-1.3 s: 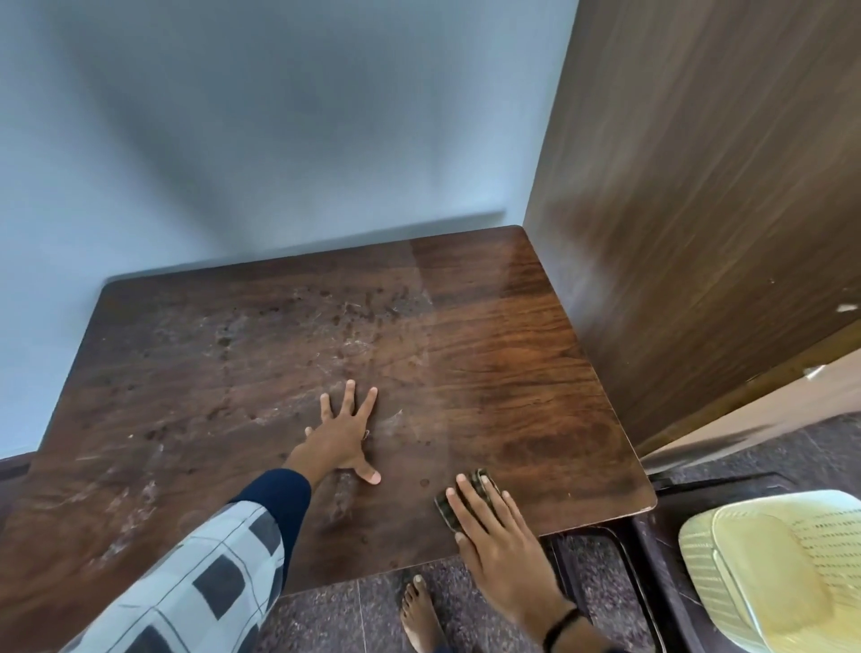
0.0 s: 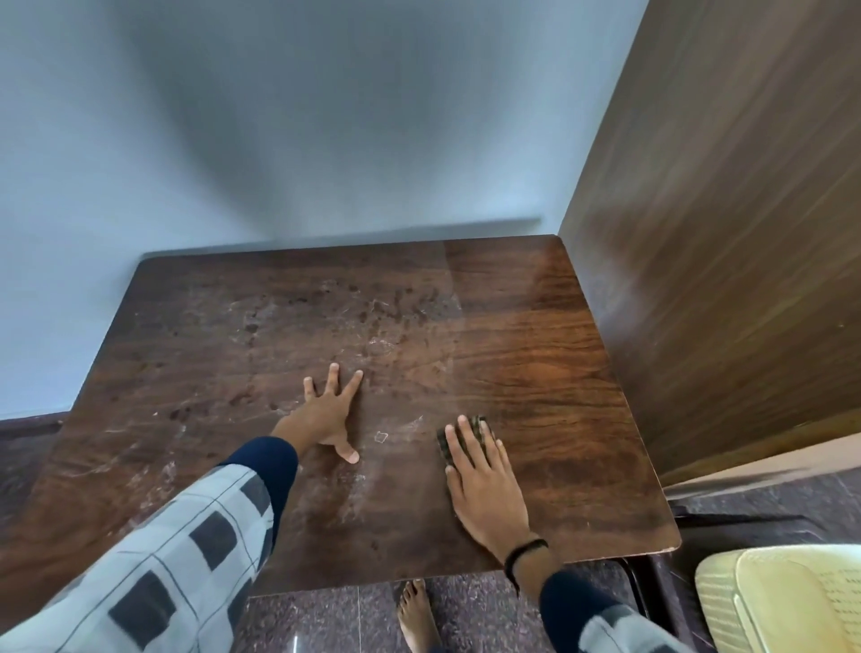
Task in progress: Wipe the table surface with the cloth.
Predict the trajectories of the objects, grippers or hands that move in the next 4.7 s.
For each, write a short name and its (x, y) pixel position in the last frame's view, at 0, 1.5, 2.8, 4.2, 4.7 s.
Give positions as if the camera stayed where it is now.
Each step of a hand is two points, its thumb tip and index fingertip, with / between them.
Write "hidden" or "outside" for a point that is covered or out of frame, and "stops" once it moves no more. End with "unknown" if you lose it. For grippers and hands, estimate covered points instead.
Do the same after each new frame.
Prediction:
dark checked cloth: (465, 442) (419, 536) (445, 329) (435, 267) (420, 280)
left hand: (353, 464)/(356, 372) (354, 464)/(356, 373) (372, 382)/(366, 310) (370, 345)/(354, 283) (370, 345)/(353, 283)
right hand: (454, 467)/(454, 430) (434, 570)/(405, 538) (437, 340)/(442, 318) (425, 271)/(429, 255) (413, 284)/(411, 264)

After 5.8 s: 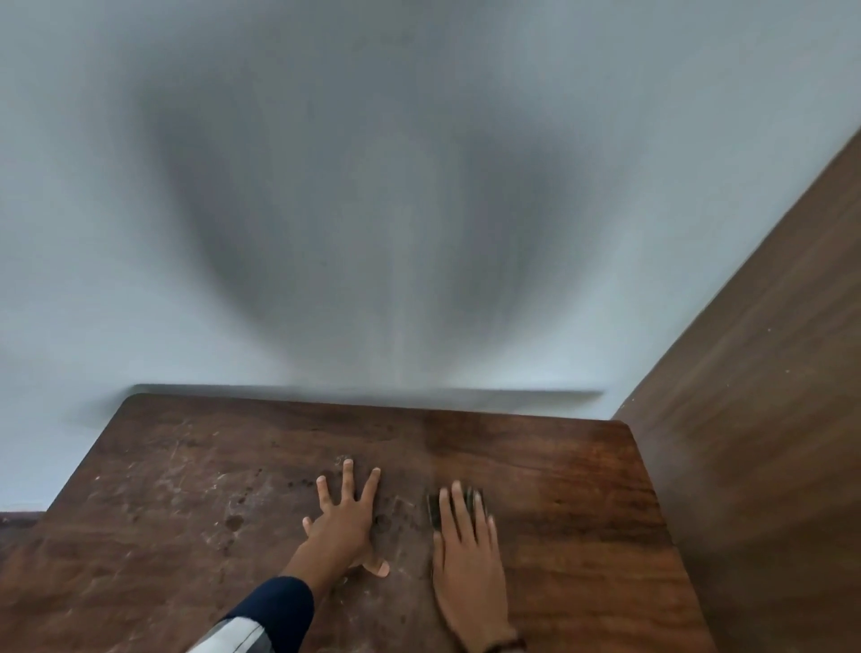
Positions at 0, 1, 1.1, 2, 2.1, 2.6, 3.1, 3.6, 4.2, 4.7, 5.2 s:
dark checked cloth: (456, 512) (455, 462) (451, 484) (410, 552) (413, 477) (421, 531) (420, 598) (423, 606) outside outside outside
left hand: (387, 573)/(376, 469) (380, 556)/(366, 455) (360, 559)/(350, 454) (341, 568)/(344, 459) (341, 566)/(345, 457) (343, 565)/(345, 457) (341, 572)/(333, 473) (300, 652)/(311, 524) (303, 652)/(310, 525) outside/(279, 584) outside/(281, 578)
right hand: (438, 531)/(439, 500) (444, 485)/(452, 463) (435, 502)/(439, 481) (413, 578)/(394, 537) (409, 487)/(396, 452) (424, 552)/(403, 515) (414, 612)/(402, 562) (409, 626)/(415, 571) outside outside outside

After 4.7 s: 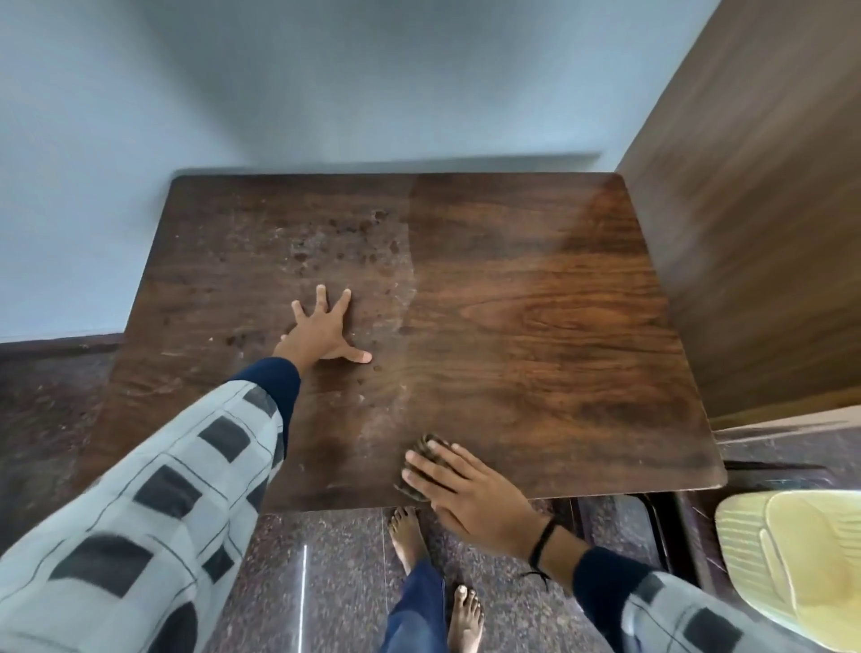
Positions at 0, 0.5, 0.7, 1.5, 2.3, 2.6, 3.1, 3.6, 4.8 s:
dark checked cloth: (425, 470) (425, 427) (423, 385) (402, 394) (373, 440) (394, 331) (414, 277) (415, 242) (381, 239)
left hand: (372, 363)/(346, 292) (373, 363)/(346, 290) (372, 364)/(346, 292) (370, 359)/(346, 291) (325, 340)/(307, 269) (324, 341)/(307, 269) (322, 340)/(307, 268) (326, 323)/(303, 259) (326, 293)/(320, 225)
right hand: (433, 500)/(409, 464) (426, 451)/(407, 416) (419, 413)/(409, 376) (406, 421)/(390, 387) (388, 458)/(353, 442) (385, 360)/(375, 324) (410, 299)/(404, 269) (410, 262)/(403, 234) (392, 255)/(369, 233)

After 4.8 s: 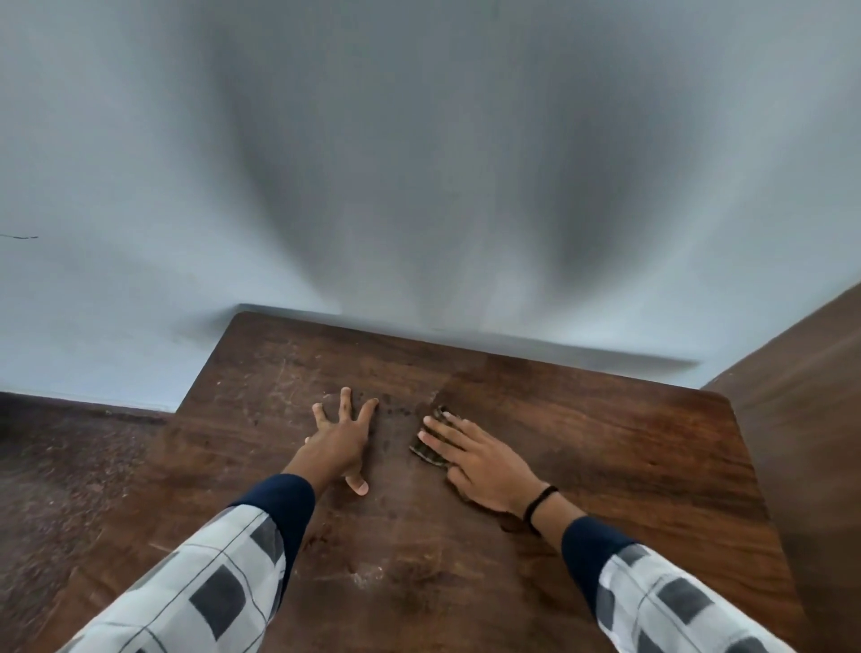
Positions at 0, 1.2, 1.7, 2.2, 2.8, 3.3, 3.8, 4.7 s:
dark checked cloth: (437, 439) (453, 355) (444, 378) (413, 433) (413, 470) (423, 491) (404, 527) outside
left hand: (360, 495)/(371, 400) (359, 496)/(369, 400) (358, 495)/(370, 399) (328, 490)/(356, 399) (319, 486)/(353, 398) (322, 484)/(351, 400) (331, 507)/(339, 431) (330, 528)/(331, 448)
right hand: (447, 463)/(424, 428) (445, 371)/(440, 345) (434, 400)/(433, 364) (405, 458)/(403, 415) (416, 496)/(404, 455) (419, 510)/(416, 467) (391, 553)/(398, 503) outside

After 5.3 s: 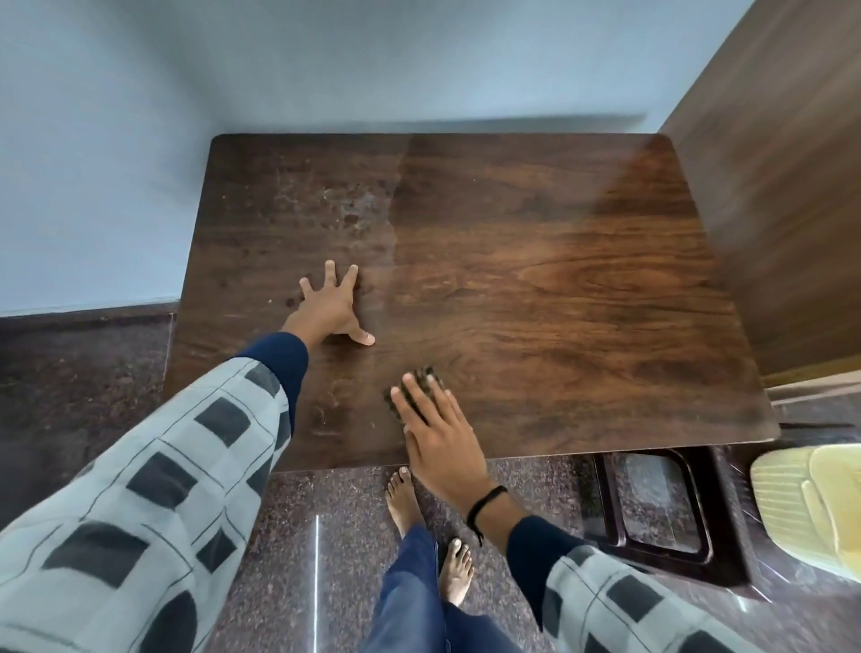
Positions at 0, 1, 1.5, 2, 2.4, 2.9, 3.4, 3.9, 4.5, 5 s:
dark checked cloth: (416, 396) (386, 429) (377, 400) (374, 336) (350, 377) (358, 372) (363, 330) (364, 301) (363, 253) (352, 223)
left hand: (372, 344)/(351, 267) (333, 342)/(311, 264) (332, 338)/(310, 262) (333, 337)/(309, 262) (333, 337)/(308, 262) (313, 324)/(308, 260) (308, 329)/(308, 250) (309, 330)/(306, 245) (312, 329)/(306, 244) (303, 273)/(281, 201)
right hand: (410, 430)/(398, 389) (395, 460)/(369, 430) (389, 424)/(359, 400) (387, 360)/(359, 332) (363, 406)/(332, 378) (358, 413)/(335, 376) (371, 363)/(345, 330) (377, 330)/(347, 303) (385, 265)/(349, 251) (374, 234)/(339, 222)

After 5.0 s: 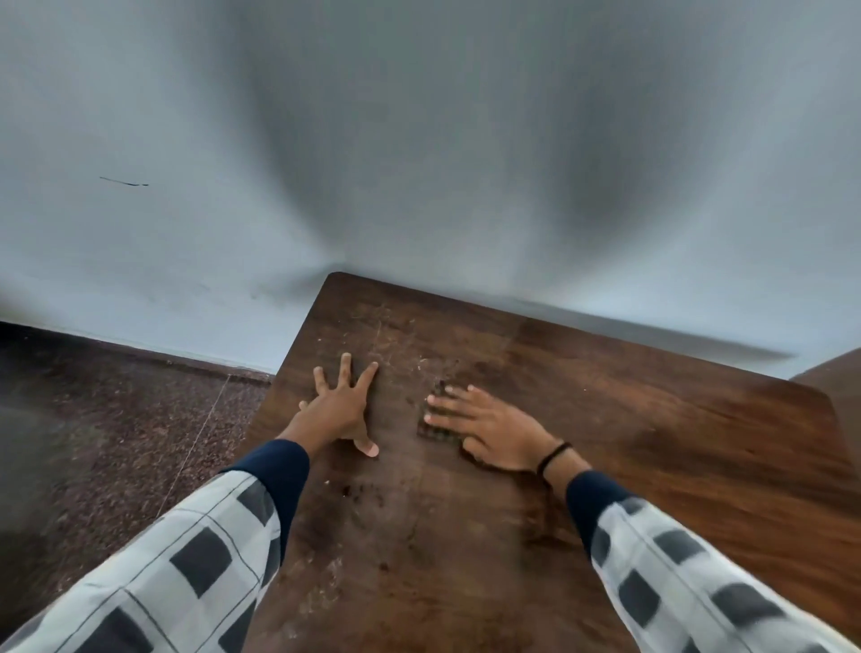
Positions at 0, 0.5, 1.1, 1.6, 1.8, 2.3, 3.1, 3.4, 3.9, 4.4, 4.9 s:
dark checked cloth: (443, 413) (473, 344) (506, 330) (449, 340) (444, 300) (462, 310) (397, 295) (392, 302) (374, 290) (425, 309) (447, 371)
left hand: (373, 459)/(374, 364) (375, 455)/(373, 360) (359, 449)/(374, 361) (346, 449)/(373, 360) (347, 449)/(373, 361) (347, 451)/(370, 362) (348, 446)/(372, 358) (351, 446)/(353, 352) (331, 449)/(340, 354) stops
right hand: (463, 432)/(429, 408) (480, 359)/(461, 331) (488, 341)/(499, 314) (434, 358)/(441, 325) (434, 313)/(432, 292) (447, 321)/(459, 293) (389, 312)/(387, 286) (382, 320)/(384, 290) (368, 307)/(367, 279) (419, 324)/(422, 295) (438, 383)/(444, 353)

